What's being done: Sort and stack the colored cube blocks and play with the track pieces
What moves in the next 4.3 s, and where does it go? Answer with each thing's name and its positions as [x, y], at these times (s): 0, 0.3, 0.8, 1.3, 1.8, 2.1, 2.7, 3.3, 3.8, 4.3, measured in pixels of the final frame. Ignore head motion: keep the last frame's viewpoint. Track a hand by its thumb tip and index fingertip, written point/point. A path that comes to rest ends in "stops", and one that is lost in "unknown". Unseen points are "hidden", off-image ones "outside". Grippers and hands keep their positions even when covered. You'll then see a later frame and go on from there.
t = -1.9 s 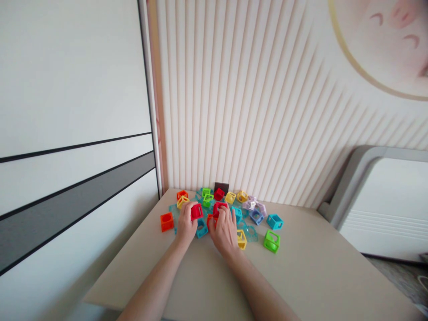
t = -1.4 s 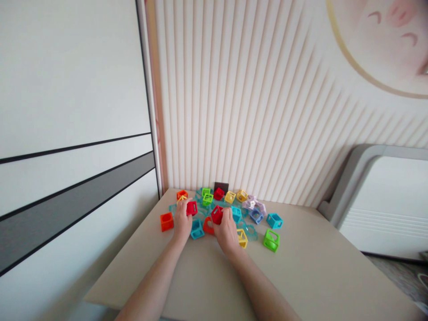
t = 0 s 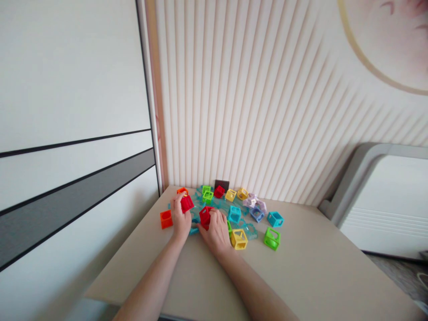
red cube block: [187, 203] [178, 201] [182, 203] [191, 207] [190, 206] [189, 207] [208, 233] [207, 233] [205, 230] [207, 233]
red cube block: [206, 216] [206, 214] [207, 214] [208, 216] [206, 216] [208, 216] [224, 227] [223, 229] [219, 224] [221, 225]
left hand: [184, 206]/[185, 193] [177, 205]/[174, 193] [180, 206]/[183, 196] [188, 207]/[192, 200] [186, 205]/[190, 198] [187, 204]/[187, 196] [214, 226]/[214, 221] [214, 225]/[214, 221] [213, 226]/[211, 217] [214, 226]/[214, 215]
right hand: [201, 222]/[206, 215] [203, 222]/[206, 216] [204, 221]/[205, 215] [206, 224]/[206, 217] [206, 225]/[205, 218] [207, 223]/[208, 216] [222, 238]/[225, 229] [222, 241]/[224, 230] [221, 236]/[223, 227] [220, 238]/[220, 226]

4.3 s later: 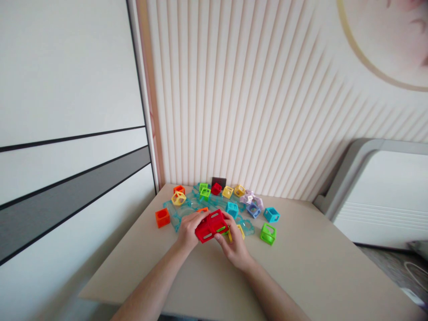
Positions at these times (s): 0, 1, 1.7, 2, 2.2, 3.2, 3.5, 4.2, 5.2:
red cube block: [216, 189] [216, 189] [213, 183] [217, 177] [225, 187] [232, 206] [232, 206] [230, 208] [232, 215]
left hand: [211, 223]/[211, 212] [205, 216]/[209, 209] [209, 219]/[210, 212] [208, 219]/[210, 211] [207, 219]/[209, 210] [210, 224]/[214, 218] [212, 224]/[211, 228] [214, 225]/[208, 232] [217, 228]/[211, 233]
right hand: [217, 235]/[217, 223] [215, 184]/[215, 183] [214, 185]/[215, 183] [218, 181]/[220, 171] [226, 194]/[233, 182] [230, 216]/[239, 209] [230, 217]/[239, 210] [231, 219]/[238, 210] [234, 227]/[225, 214]

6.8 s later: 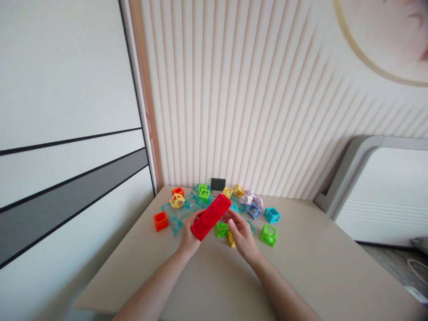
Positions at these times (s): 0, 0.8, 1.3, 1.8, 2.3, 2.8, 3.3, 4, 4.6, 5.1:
red cube block: [201, 228] [222, 226] [218, 228] hidden hidden hidden [217, 221] [230, 217] [300, 205] [297, 201]
red cube block: [211, 218] [224, 213] [218, 217] [221, 221] [214, 219] [219, 218] [213, 215] [226, 210] [304, 199] [301, 196]
red cube block: [221, 206] [228, 198] [218, 202] [211, 220] [224, 223] [223, 230] [207, 206] [221, 202] [309, 191] [304, 189]
left hand: [211, 222]/[210, 214] [215, 230]/[214, 209] [216, 225]/[215, 215] [217, 231]/[212, 226] [214, 227]/[212, 212] [214, 230]/[212, 215] [214, 224]/[206, 213] [213, 222]/[210, 212] [225, 238]/[228, 242] [225, 240]/[229, 244]
right hand: [228, 221]/[221, 210] [224, 225]/[230, 208] [224, 225]/[230, 205] [222, 231]/[226, 213] [223, 227]/[219, 229] [226, 229]/[217, 224] [218, 231]/[221, 212] [227, 222]/[232, 207] [298, 205]/[306, 204] [295, 202]/[305, 203]

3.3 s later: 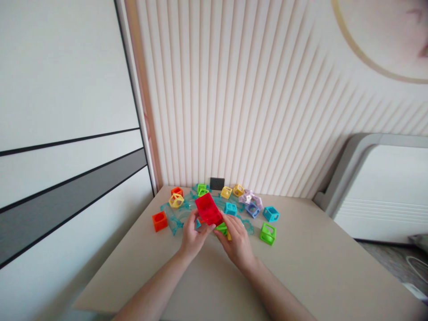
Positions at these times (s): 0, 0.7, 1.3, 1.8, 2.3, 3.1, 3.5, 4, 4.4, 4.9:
red cube block: [215, 220] [229, 216] [299, 203] [297, 199] stops
red cube block: [211, 214] [225, 209] [303, 197] [300, 194] stops
red cube block: [205, 205] [220, 201] [308, 190] [303, 187] stops
left hand: [213, 223]/[205, 212] [212, 222]/[209, 212] [224, 237]/[227, 242] [224, 240]/[228, 243] [225, 242]/[231, 241] [225, 241]/[229, 244] [208, 222]/[210, 218] [200, 220]/[203, 218] [201, 217]/[202, 216] [202, 213]/[205, 210]
right hand: [217, 230]/[219, 211] [226, 221]/[230, 207] [297, 203]/[305, 203] [294, 200]/[305, 201] [290, 198]/[300, 200] [292, 218]/[294, 212] [290, 221]/[289, 218] stops

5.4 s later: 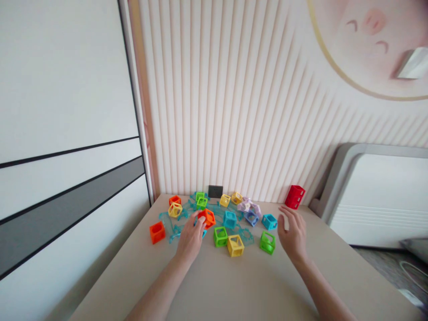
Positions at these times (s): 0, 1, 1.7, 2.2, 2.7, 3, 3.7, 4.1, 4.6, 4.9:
orange cube block: [207, 218] [235, 213] [233, 232] [228, 236] [236, 227] [233, 228] [231, 230] [231, 230] [240, 225] [233, 227]
orange cube block: [157, 233] [157, 233] [153, 230] [150, 228] [212, 214] [216, 226] [218, 233] [218, 235] [214, 228] [215, 231]
left hand: [202, 223]/[205, 218] [207, 228]/[210, 213] [174, 219]/[174, 216] [150, 230]/[154, 219] [209, 220]/[207, 204] [219, 234]/[215, 218] [222, 239]/[220, 220] [219, 240]/[219, 220] [215, 234]/[213, 219] [216, 236]/[215, 217]
right hand: [279, 217]/[276, 208] [233, 219]/[236, 212] [231, 238]/[231, 240] [228, 243]/[227, 245] [234, 232]/[231, 232] [232, 233]/[230, 232] [229, 235]/[228, 236] [230, 235]/[228, 235] [240, 233]/[235, 227] [235, 235]/[228, 228]

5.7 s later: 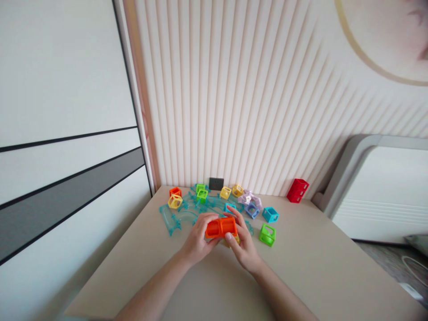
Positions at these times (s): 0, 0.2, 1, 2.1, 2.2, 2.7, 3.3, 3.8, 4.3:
orange cube block: [229, 227] [229, 231] [229, 232] [228, 240] [229, 240] [228, 239] [248, 224] stops
orange cube block: [213, 229] [213, 233] [213, 236] [212, 235] [212, 236] [212, 235] [232, 219] stops
orange cube block: [175, 192] [175, 192] [175, 192] [177, 191] [178, 191] [175, 180] [205, 198] [212, 212] [216, 215]
left hand: [221, 234]/[217, 218] [223, 239]/[220, 222] [223, 241]/[221, 226] [178, 195]/[177, 198] [178, 195]/[177, 196] [179, 186]/[177, 178] [208, 205]/[206, 197] [213, 216]/[214, 218] [218, 222]/[222, 218]
right hand: [226, 233]/[220, 227] [224, 231]/[219, 229] [222, 233]/[219, 233] [220, 244]/[216, 243] [219, 244]/[216, 243] [219, 244]/[216, 242] [241, 219]/[241, 213] stops

